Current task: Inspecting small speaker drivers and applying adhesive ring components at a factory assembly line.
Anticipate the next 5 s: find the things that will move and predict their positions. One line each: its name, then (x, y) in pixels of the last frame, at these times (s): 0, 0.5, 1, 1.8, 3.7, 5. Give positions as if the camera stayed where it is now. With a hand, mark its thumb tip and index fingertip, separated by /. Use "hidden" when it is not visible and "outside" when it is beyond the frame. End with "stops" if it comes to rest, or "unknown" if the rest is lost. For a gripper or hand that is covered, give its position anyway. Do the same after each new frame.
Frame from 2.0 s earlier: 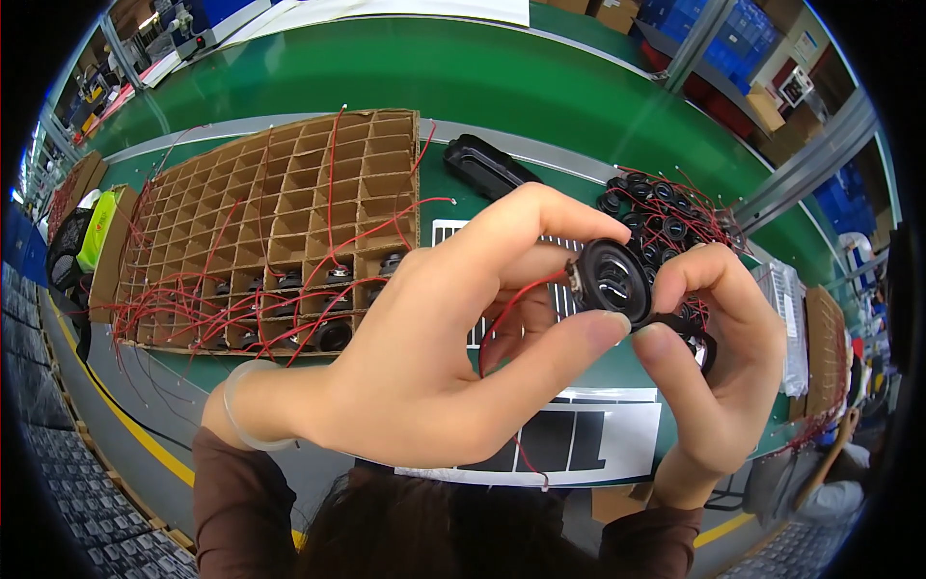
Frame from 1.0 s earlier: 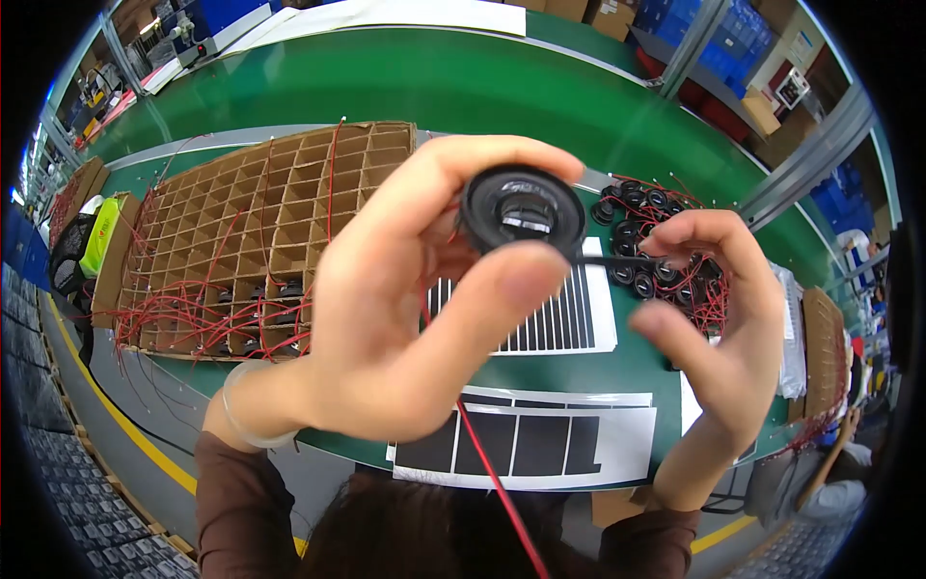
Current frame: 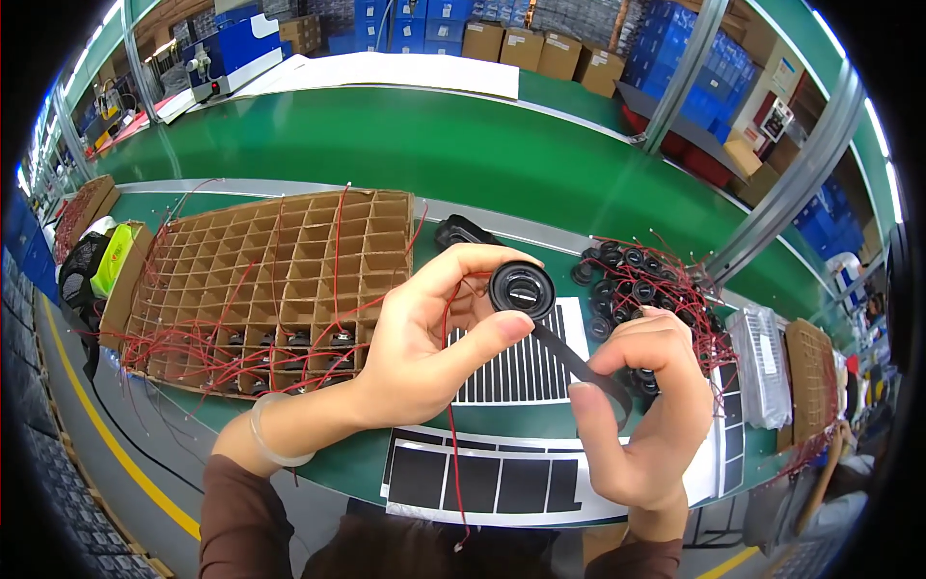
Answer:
round black speaker driver with red wire: (521, 291) (531, 307) (542, 341) (569, 364) (515, 281) (562, 341)
long black adhesive strip: (582, 368) (601, 372) (598, 378) (649, 372) (562, 305) (606, 365)
left hand: (520, 315)/(527, 259) (527, 343)/(527, 263) (549, 371)/(546, 291) (556, 365)/(581, 329) (517, 303)/(513, 266) (544, 367)/(569, 310)
right hand: (582, 382)/(607, 363) (601, 393)/(624, 363) (603, 388)/(635, 364) (605, 385)/(628, 363) (636, 340)/(657, 281) (617, 360)/(638, 354)

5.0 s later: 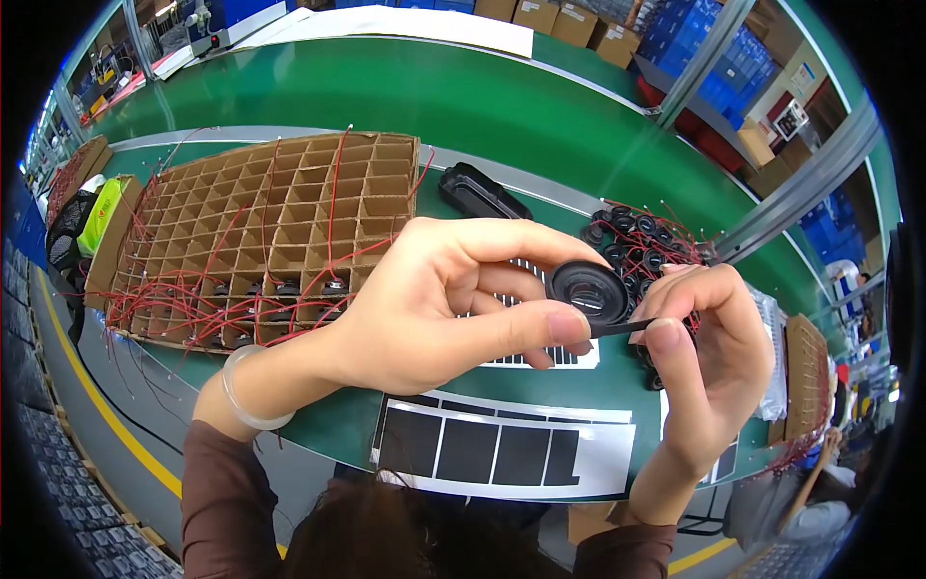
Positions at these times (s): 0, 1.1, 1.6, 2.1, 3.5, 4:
round black speaker driver with red wire: (587, 295) (564, 285) (553, 274) (556, 261) (602, 306) (558, 269)
long black adhesive strip: (631, 327) (618, 315) (618, 304) (598, 360) (656, 324) (616, 297)
left hand: (568, 323)/(594, 262) (570, 333)/(576, 239) (557, 328)/(562, 219) (560, 294)/(563, 214) (580, 298)/(585, 254) (554, 305)/(553, 232)
right hand: (644, 323)/(666, 318) (590, 321)/(623, 310) (556, 377)/(651, 237) (581, 375)/(620, 374) (624, 350)/(651, 315) (604, 300)/(631, 256)

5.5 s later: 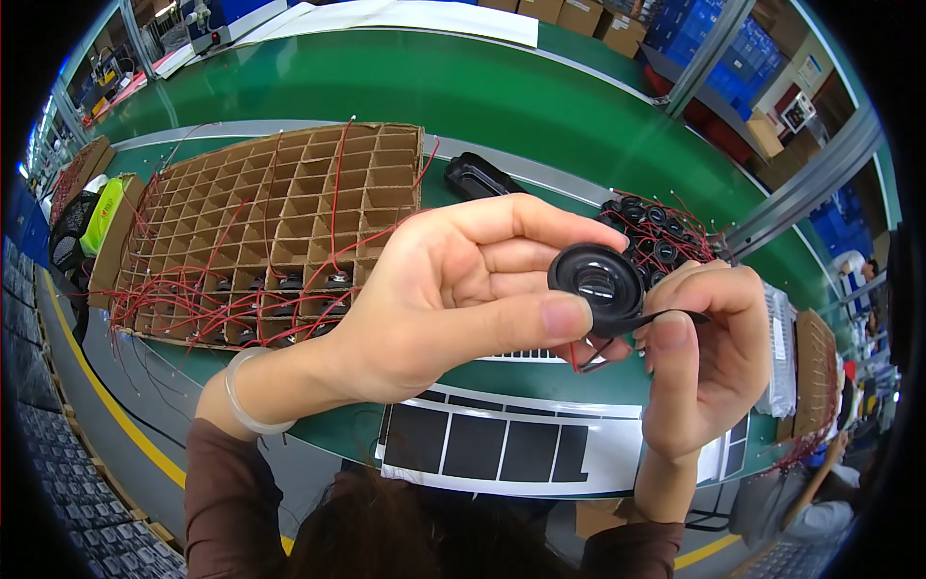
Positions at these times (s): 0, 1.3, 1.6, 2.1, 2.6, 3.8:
round black speaker driver with red wire: (596, 288) (602, 303) (602, 283) (582, 274) (587, 267) (608, 312)
long black adhesive strip: (648, 317) (668, 311) (662, 298) (658, 288) (655, 284) (674, 319)
left hand: (589, 308)/(604, 233) (602, 329)/(610, 240) (580, 279)/(597, 241) (564, 268)/(587, 241) (570, 284)/(588, 232) (578, 367)/(609, 240)
right hand: (630, 324)/(669, 301) (638, 323)/(670, 306) (631, 308)/(652, 292) (624, 281)/(643, 283) (624, 281)/(645, 280) (644, 327)/(667, 314)

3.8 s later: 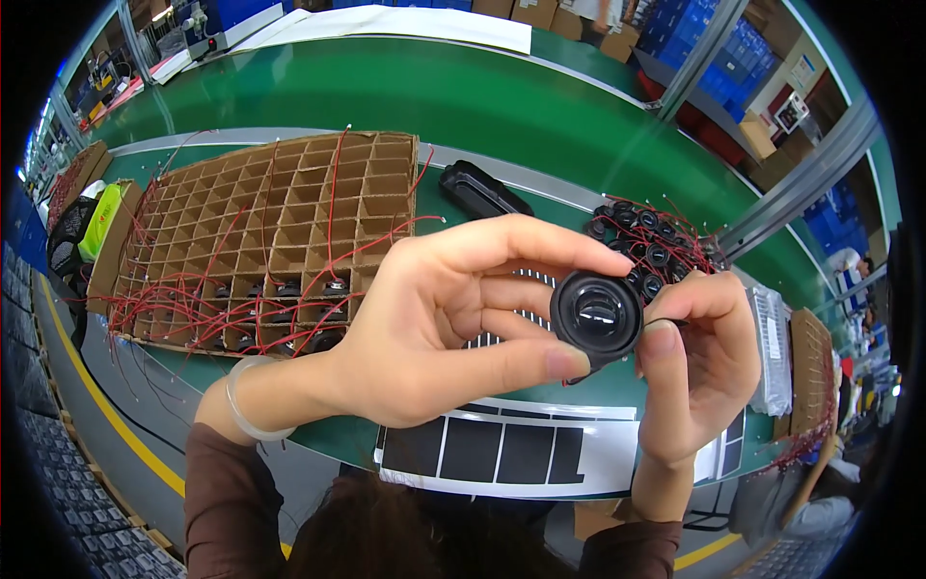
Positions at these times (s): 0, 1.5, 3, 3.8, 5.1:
round black speaker driver with red wire: (596, 314) (569, 272) (601, 332) (600, 367) (580, 335)
long black adhesive strip: (663, 320) (614, 327) (643, 337) (637, 372) (621, 339)
left hand: (568, 367)/(597, 245) (553, 324)/(572, 202) (561, 395)/(611, 264) (556, 422)/(615, 318) (529, 279)/(579, 272)
right hand: (633, 328)/(655, 315) (620, 354)/(678, 315) (601, 418)/(646, 293) (610, 356)/(612, 310) (586, 377)/(597, 282)

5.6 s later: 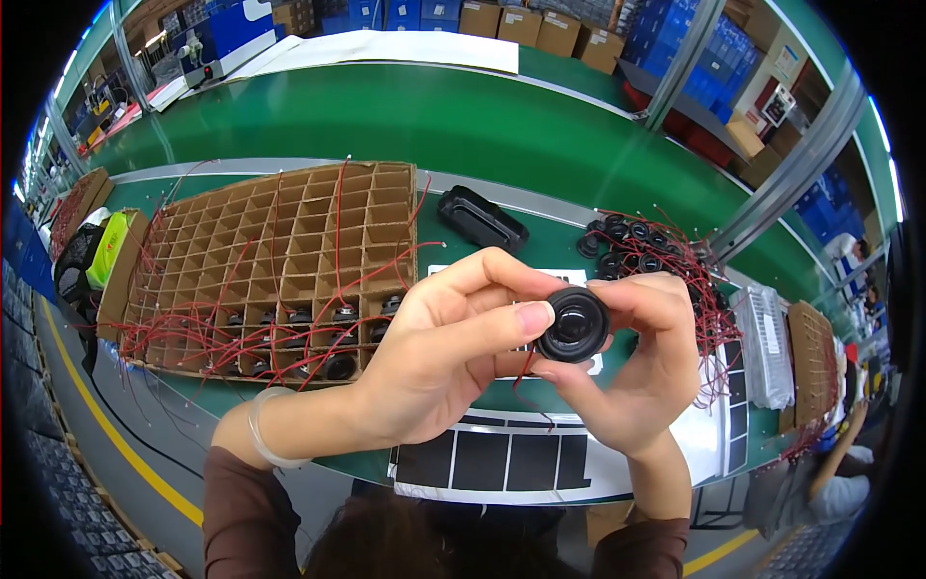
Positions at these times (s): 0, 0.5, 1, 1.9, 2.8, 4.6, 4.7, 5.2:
round black speaker driver with red wire: (570, 324) (549, 359) (559, 375) (587, 331) (588, 373) (580, 362) (565, 354) (551, 354)
left hand: (536, 304)/(554, 281) (545, 331)/(539, 315) (543, 344)/(547, 329) (563, 323)/(585, 302) (569, 365)/(580, 352) (567, 326)/(587, 342) (561, 322)/(587, 345) (569, 387)/(570, 336)
right hand: (531, 368)/(603, 284) (529, 389)/(577, 323) (541, 411)/(585, 336) (605, 349)/(614, 286) (603, 311)/(606, 335) (539, 411)/(600, 316) (532, 404)/(591, 316) (558, 364)/(576, 317)

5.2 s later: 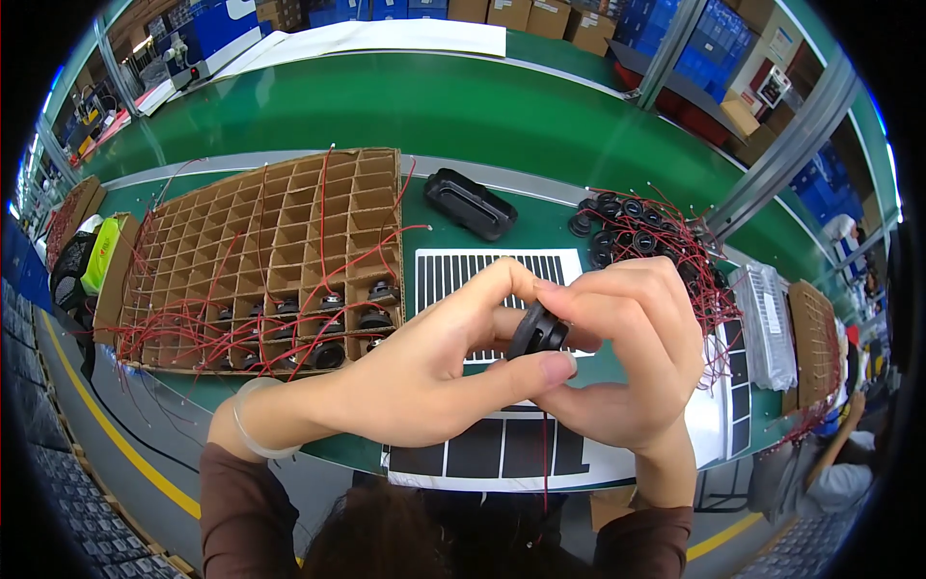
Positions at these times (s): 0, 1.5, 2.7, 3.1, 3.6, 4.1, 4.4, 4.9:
round black speaker driver with red wire: (538, 334) (549, 460) (570, 335) (573, 340) (575, 345) (574, 345) (571, 338) (567, 337)
small black adhesive tab: (584, 468) (579, 466) (605, 357) (607, 357) (606, 358) (606, 357) (598, 347) hidden
left hand: (558, 369)/(559, 315) (547, 490)/(568, 452) (546, 342)/(580, 294) (559, 333)/(581, 303) (560, 347)/(580, 305) (558, 347)/(579, 312) (558, 339)/(579, 308) (551, 330)/(578, 297)
right hand: (548, 346)/(562, 294) (593, 472)/(598, 466) (625, 364)/(631, 338) (624, 357)/(627, 332) (624, 366)/(626, 338) (620, 368)/(627, 337) (607, 365)/(627, 345) (582, 352)/(632, 306)

